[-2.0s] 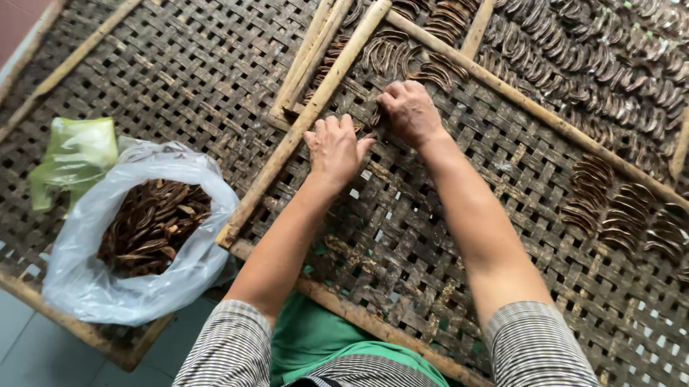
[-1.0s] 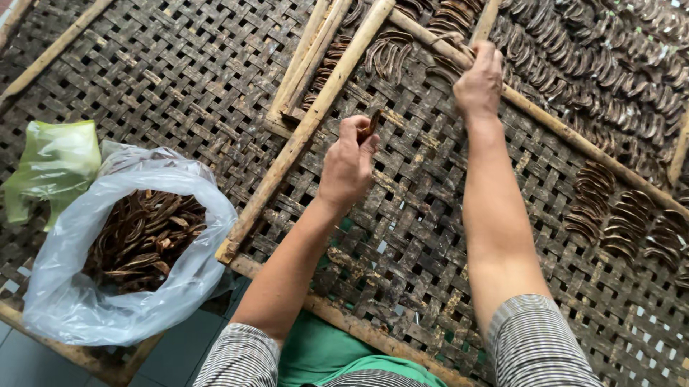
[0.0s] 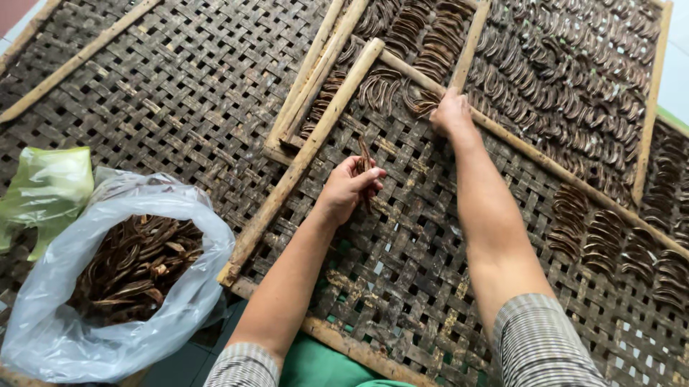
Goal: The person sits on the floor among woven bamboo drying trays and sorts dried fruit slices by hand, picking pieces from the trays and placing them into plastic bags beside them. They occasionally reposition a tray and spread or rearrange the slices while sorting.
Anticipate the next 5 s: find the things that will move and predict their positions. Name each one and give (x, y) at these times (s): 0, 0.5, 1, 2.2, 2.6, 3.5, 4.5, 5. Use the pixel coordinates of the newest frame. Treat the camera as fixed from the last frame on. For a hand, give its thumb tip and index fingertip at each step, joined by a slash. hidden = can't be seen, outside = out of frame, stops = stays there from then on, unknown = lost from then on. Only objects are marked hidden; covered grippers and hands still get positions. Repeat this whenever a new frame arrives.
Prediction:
bunch of dried fruit slices: (365, 170) (373, 169) (379, 186) (365, 172) (361, 174) (360, 166) stops
left hand: (375, 170)/(373, 164) (366, 157)/(366, 154) (357, 156)/(356, 147) (357, 153)/(363, 146) (352, 149)/(355, 143) (337, 142)/(351, 139) (344, 145)/(354, 135) (337, 145)/(351, 137)
right hand: (432, 107)/(451, 88) (401, 174)/(389, 158) (418, 199)/(412, 196) (360, 196)/(362, 155) (377, 97)/(389, 96) (380, 120)/(379, 126) (353, 96)/(372, 87) (382, 144)/(383, 148)

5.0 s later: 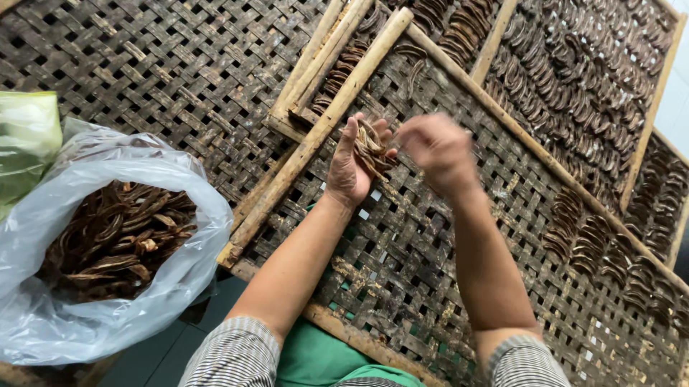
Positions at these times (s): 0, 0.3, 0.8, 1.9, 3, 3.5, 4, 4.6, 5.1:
bunch of dried fruit slices: (371, 151) (370, 150) (369, 149) (429, 241) (448, 349) (445, 346) (429, 327) (445, 355) (429, 374)
left hand: (349, 126)/(363, 117) (361, 130)/(363, 116) (361, 134)/(365, 116) (442, 239)/(445, 228) (450, 328)/(452, 309) (452, 336)/(443, 312) (444, 321)/(436, 304) (464, 364)/(454, 338) (454, 362)/(432, 364)
right hand: (405, 133)/(403, 136) (412, 80)/(418, 92) (449, 45)/(449, 48) (468, 307)/(475, 306) outside/(480, 381) (471, 377)/(476, 376) outside (469, 373)/(467, 369) outside

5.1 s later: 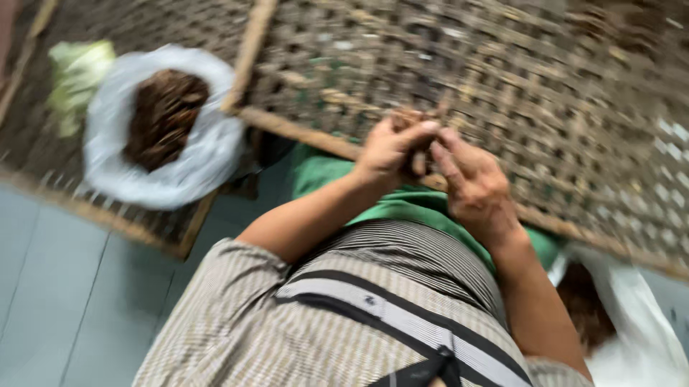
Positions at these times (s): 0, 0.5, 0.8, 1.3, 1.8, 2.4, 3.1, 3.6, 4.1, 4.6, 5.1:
woven bamboo drying tray: (479, 91) (479, 91) (479, 91) (479, 91) (479, 91) (505, 103) (511, 77) (454, 68) (466, 50) stops
bunch of dried fruit slices: (416, 134) (160, 93) hidden hidden hidden hidden hidden hidden hidden hidden hidden
left hand: (440, 121)/(425, 137) (165, 82)/(148, 69) (233, 149)/(217, 116) (211, 132)/(176, 82) (305, 119)/(294, 98) (307, 59)/(276, 38) (277, 95)/(266, 56) (145, 15)/(157, 7) (527, 223)/(613, 166) (484, 76)/(489, 13) (479, 80)/(479, 25)
right hand: (461, 169)/(453, 146) (542, 204)/(549, 197) (551, 215)/(558, 205) (547, 201)/(559, 191) (591, 221)/(545, 217) (676, 252)/(580, 231) (653, 237)/(621, 214) (535, 225)/(488, 229) (601, 122)/(523, 103) (660, 30)/(664, 23) (659, 2)/(670, 5)

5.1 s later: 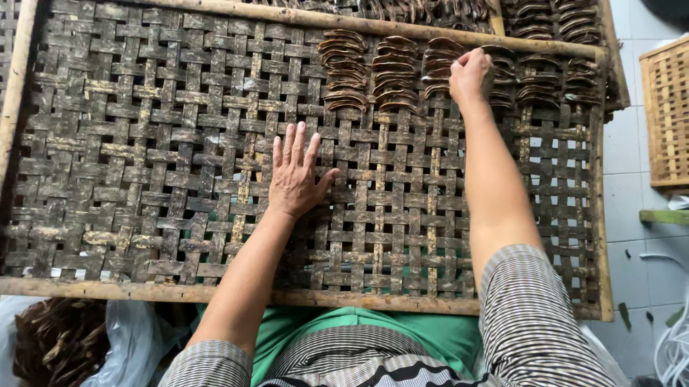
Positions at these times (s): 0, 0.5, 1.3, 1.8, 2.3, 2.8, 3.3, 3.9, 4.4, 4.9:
bunch of dried fruit slices: hidden hidden hidden (288, 138) (297, 142) (295, 143) (293, 142) (329, 153) (312, 191) (302, 209)
left hand: (337, 172)/(313, 132) (337, 171)/(315, 132) (338, 168)/(316, 131) (296, 145)/(293, 136) (302, 141)/(297, 140) (301, 141)/(298, 141) (301, 139)/(298, 141) (329, 156)/(325, 148) (320, 182)/(318, 183) (301, 199)/(309, 207)
right hand: (453, 54)/(462, 54) (439, 35)/(443, 30) (404, 42)/(411, 19) (301, 138)/(294, 133) (394, 49)/(392, 35) (396, 55)/(391, 39) (399, 56)/(387, 45) (333, 155)/(332, 147) (398, 68)/(381, 55) (399, 84)/(395, 73)

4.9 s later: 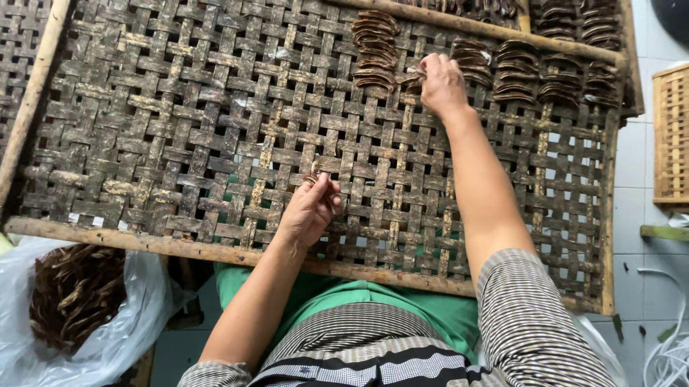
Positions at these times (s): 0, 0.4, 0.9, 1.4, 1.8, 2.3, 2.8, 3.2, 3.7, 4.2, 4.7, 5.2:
bunch of dried fruit slices: (320, 186) (325, 187) (329, 186) (321, 183) (306, 171) (314, 175) (373, 217) (342, 196) (324, 184) (323, 182) (321, 180) (279, 151)
left hand: (320, 175)/(327, 184) (323, 177)/(328, 180) (322, 172)/(336, 170) (312, 167)/(327, 159) (295, 166)/(306, 159) (342, 183)/(337, 176) (369, 223)/(369, 207) (354, 197)/(346, 187) (341, 184)/(338, 184) (339, 182)/(336, 183) (339, 180)/(337, 180) (297, 158)/(295, 149)
right hand: (425, 74)/(422, 63) (423, 91)/(422, 77) (385, 65)/(383, 49) (373, 112)/(356, 98) (333, 108)/(325, 104) (380, 67)/(378, 62) (380, 49)/(373, 35) (373, 59)/(373, 41) (376, 31)/(374, 15) (376, 33)/(371, 14) (380, 29)/(374, 7) (302, 149)/(286, 129)

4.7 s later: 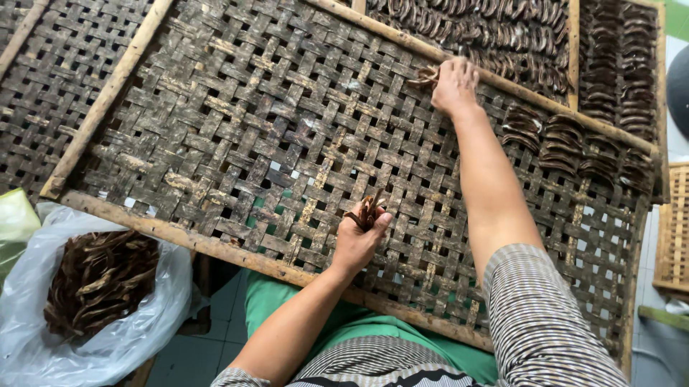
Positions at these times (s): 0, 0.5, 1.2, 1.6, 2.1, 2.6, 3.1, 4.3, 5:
woven bamboo drying tray: (377, 167) (377, 167) (377, 167) (377, 167) (411, 231) (444, 220) (436, 214) (381, 169) (339, 179)
bunch of dried fruit slices: (368, 213) (335, 177) (314, 242) (102, 267) hidden hidden hidden hidden hidden
left hand: (389, 216)/(384, 216) (353, 188)/(350, 178) (326, 257)/(332, 246) (129, 284)/(80, 255) (210, 261)/(176, 250) (267, 213)/(269, 207) (224, 208)/(219, 182) (308, 256)/(298, 267) (265, 287)/(268, 301)
right hand: (446, 83)/(444, 63) (359, 181)/(350, 159) (349, 219)/(337, 212) (379, 250)/(382, 227) (415, 308)/(396, 279) (469, 254)/(456, 233) (479, 276)/(469, 267) (344, 274)/(344, 272) (336, 234)/(340, 233)

